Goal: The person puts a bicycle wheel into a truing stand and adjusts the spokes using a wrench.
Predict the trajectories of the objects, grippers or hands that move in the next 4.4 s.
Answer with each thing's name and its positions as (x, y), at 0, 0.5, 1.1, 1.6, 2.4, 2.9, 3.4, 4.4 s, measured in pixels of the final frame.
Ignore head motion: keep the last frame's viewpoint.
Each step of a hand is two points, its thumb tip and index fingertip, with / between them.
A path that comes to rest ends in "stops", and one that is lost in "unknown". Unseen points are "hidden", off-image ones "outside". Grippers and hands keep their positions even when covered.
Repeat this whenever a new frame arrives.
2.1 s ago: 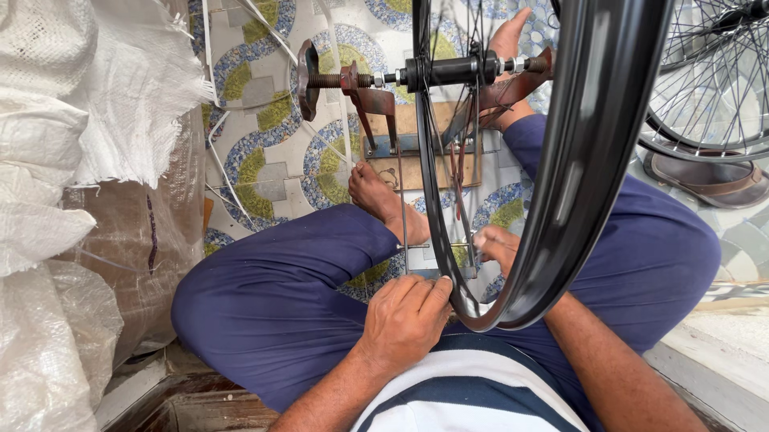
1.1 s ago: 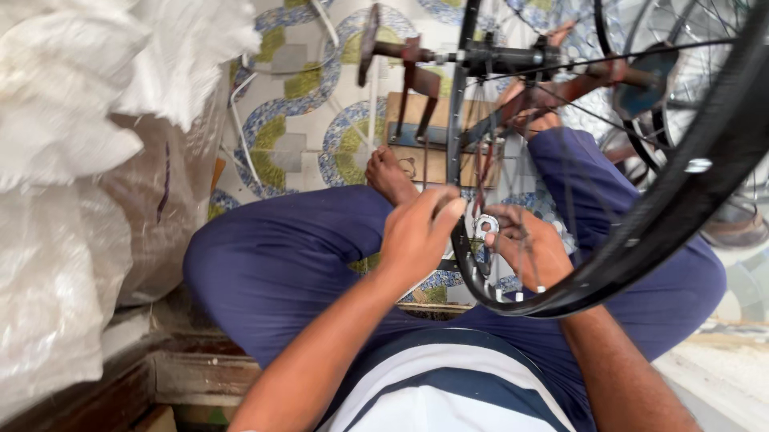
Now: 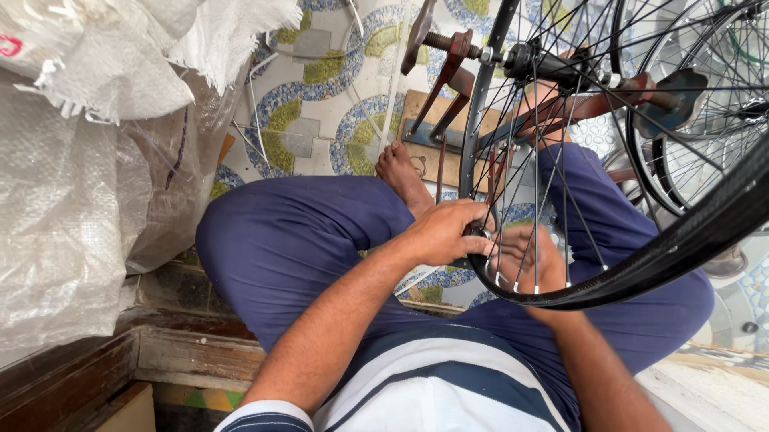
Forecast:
small round silver spoke wrench: (489, 236) (512, 273) (480, 240) (488, 246) (501, 265) (486, 255) (490, 248) (508, 272)
left hand: (492, 252)/(487, 231) (494, 275)/(526, 256) (486, 252)/(485, 224) (484, 265)/(488, 234) (500, 273)/(518, 251) (487, 219)/(481, 193) (493, 229)/(493, 220) (499, 270)/(529, 258)
right hand: (495, 259)/(504, 238) (526, 313)/(529, 295) (516, 303)/(523, 290) (506, 302)/(513, 289) (520, 314)/(530, 299) (487, 271)/(484, 244) (486, 262)/(490, 240) (513, 308)/(516, 289)

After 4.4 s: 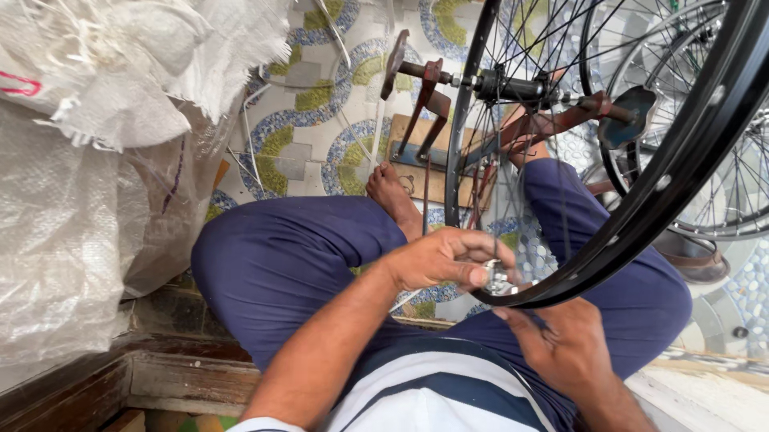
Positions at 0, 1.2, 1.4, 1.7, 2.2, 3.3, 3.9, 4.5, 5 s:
black spoked bicycle wheel: (517, 89) (519, 86) (523, 92) (553, 94) (528, 95) stops
small round silver spoke wrench: (495, 277) (476, 256) (474, 252) (493, 278) (467, 249) (520, 251) (492, 246) (476, 245) (483, 257)
left hand: (486, 275)/(515, 262) (491, 269)/(489, 256) (494, 254)/(470, 229) (486, 274)/(500, 260) (464, 250)/(473, 218) (472, 303)/(481, 279) (463, 217)/(459, 209) (478, 248)/(481, 231) (494, 264)/(483, 237)
right hand: (504, 312)/(505, 293) (496, 307)/(497, 295) (492, 311)/(493, 295) (521, 322)/(530, 306) (476, 260)/(468, 236) (514, 257)/(522, 238) (490, 259)/(490, 232) (481, 265)/(481, 239) (493, 302)/(497, 288)

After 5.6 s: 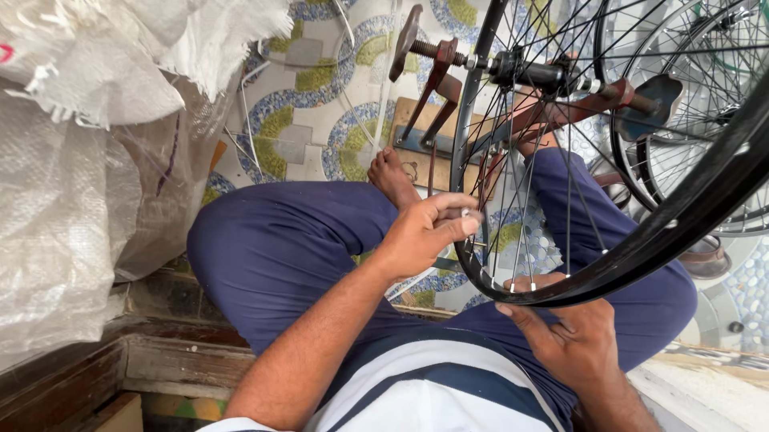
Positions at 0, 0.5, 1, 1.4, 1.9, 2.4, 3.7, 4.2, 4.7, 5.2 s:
small round silver spoke wrench: (467, 215) (474, 252) (476, 238) (497, 271) (476, 255) (479, 251) (479, 246) (472, 244) (475, 246) (476, 249)
left hand: (482, 236)/(486, 215) (471, 255)/(488, 235) (493, 250)/(470, 227) (495, 275)/(512, 256) (474, 215)/(472, 196) (484, 228)/(485, 220) (483, 249)/(492, 232) (473, 258)/(479, 232) (497, 255)/(471, 227) (486, 267)/(484, 242)
right hand: (506, 303)/(512, 290) (508, 307)/(515, 290) (490, 303)/(494, 285) (526, 323)/(530, 296) (479, 262)/(474, 240) (478, 264)/(483, 239) (500, 304)/(503, 291) (503, 307)/(512, 291) (493, 305)/(494, 290) (505, 269)/(501, 249)

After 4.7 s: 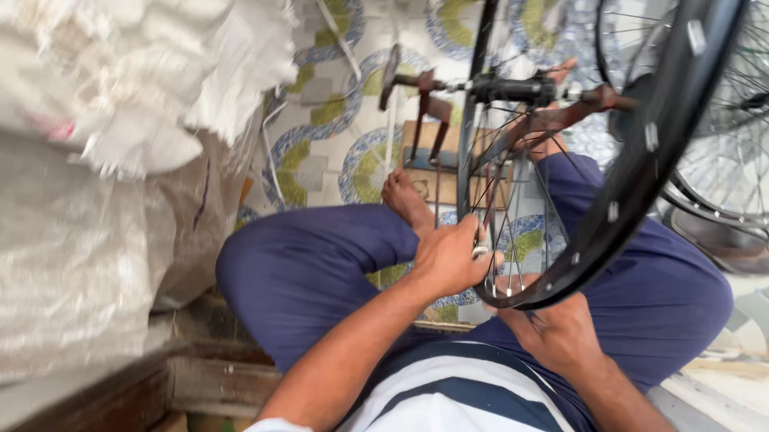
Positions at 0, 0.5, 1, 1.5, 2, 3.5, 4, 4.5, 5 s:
black spoked bicycle wheel: (513, 90) (518, 87) (547, 78) (520, 94) (529, 88) (517, 77) stops
small round silver spoke wrench: (479, 250) (480, 252) (506, 220) (535, 248) (532, 248) (479, 243) (481, 240) (495, 240) (486, 248)
left hand: (501, 256)/(474, 232) (490, 268)/(488, 245) (546, 329)/(530, 275) (478, 309)/(482, 281) (497, 317)/(493, 287) (489, 256)/(480, 231) (495, 250)/(474, 229) (500, 226)/(476, 177) (500, 224)/(476, 178)
right hand: (499, 304)/(498, 290) (508, 269)/(504, 250) (494, 228)/(500, 207) (526, 253)/(533, 235) (524, 255)/(531, 236) (523, 255)/(519, 218) (489, 244)/(482, 226) (501, 232)/(498, 217) (491, 247)/(485, 234)

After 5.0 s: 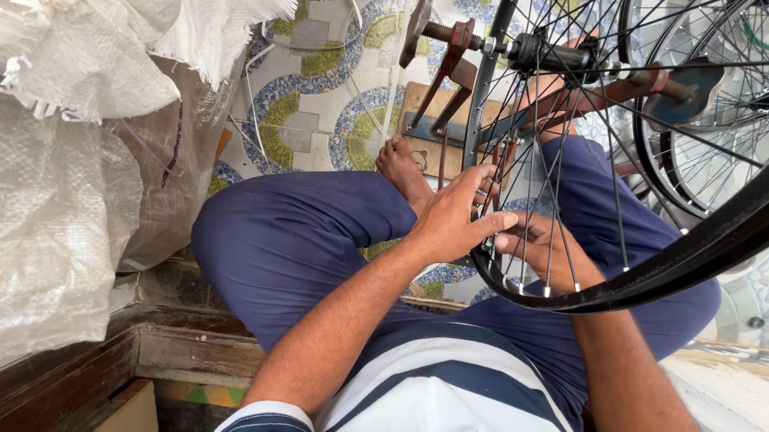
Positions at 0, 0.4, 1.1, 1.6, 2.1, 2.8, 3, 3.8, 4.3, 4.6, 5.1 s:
black spoked bicycle wheel: (558, 58) (552, 59) (554, 56) (556, 58) (548, 60) (553, 59) (554, 60) (549, 68) (552, 81) (581, 66) (566, 67)
small round silver spoke wrench: (490, 242) (495, 249) (504, 263) (499, 254) (488, 247) (486, 227) (486, 225) (496, 256) (491, 248) (519, 279) (486, 237)
left hand: (511, 221)/(490, 166) (508, 221)/(487, 167) (530, 233)/(502, 185) (525, 231)/(496, 180) (486, 184)/(477, 155) (486, 204)/(490, 194) (487, 207)/(490, 196) (497, 267)/(500, 249) (509, 258)/(488, 233) (508, 273)/(526, 260) (488, 234)/(490, 214)
right hand: (496, 242)/(490, 228) (481, 232)/(500, 228) (541, 251)/(514, 223) (497, 259)/(499, 236) (492, 249)/(482, 235) (487, 234)/(485, 216) (483, 238)/(495, 224) (503, 310)/(510, 288) (497, 294)/(507, 283) (536, 321)/(543, 296) (483, 246)/(477, 217)

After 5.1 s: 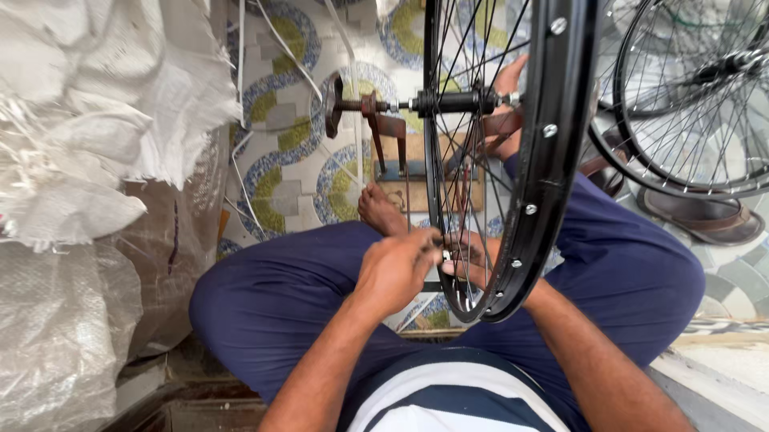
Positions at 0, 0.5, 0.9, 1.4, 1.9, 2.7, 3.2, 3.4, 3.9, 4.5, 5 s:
small round silver spoke wrench: (447, 257) (492, 243) (495, 254) (493, 265) (493, 264) (494, 262) (464, 253) (452, 250) (453, 258) (469, 244) (497, 249)
left hand: (439, 256)/(438, 237) (449, 326)/(450, 306) (449, 322)/(442, 291) (451, 322)/(445, 292) (441, 319)/(444, 293) (455, 323)/(456, 307) (425, 246)/(423, 230) (445, 224)/(422, 188) (449, 227)/(439, 197) (450, 230)/(441, 200) (460, 231)/(454, 204)
right hand: (445, 266)/(436, 241) (488, 254)/(494, 232) (490, 263)/(493, 241) (499, 257)/(488, 248) (479, 284)/(471, 272) (483, 260)/(476, 265) (475, 254)/(472, 243) (452, 253)/(447, 240) (454, 264)/(444, 248) (463, 241)/(456, 229) (494, 248)/(486, 236)

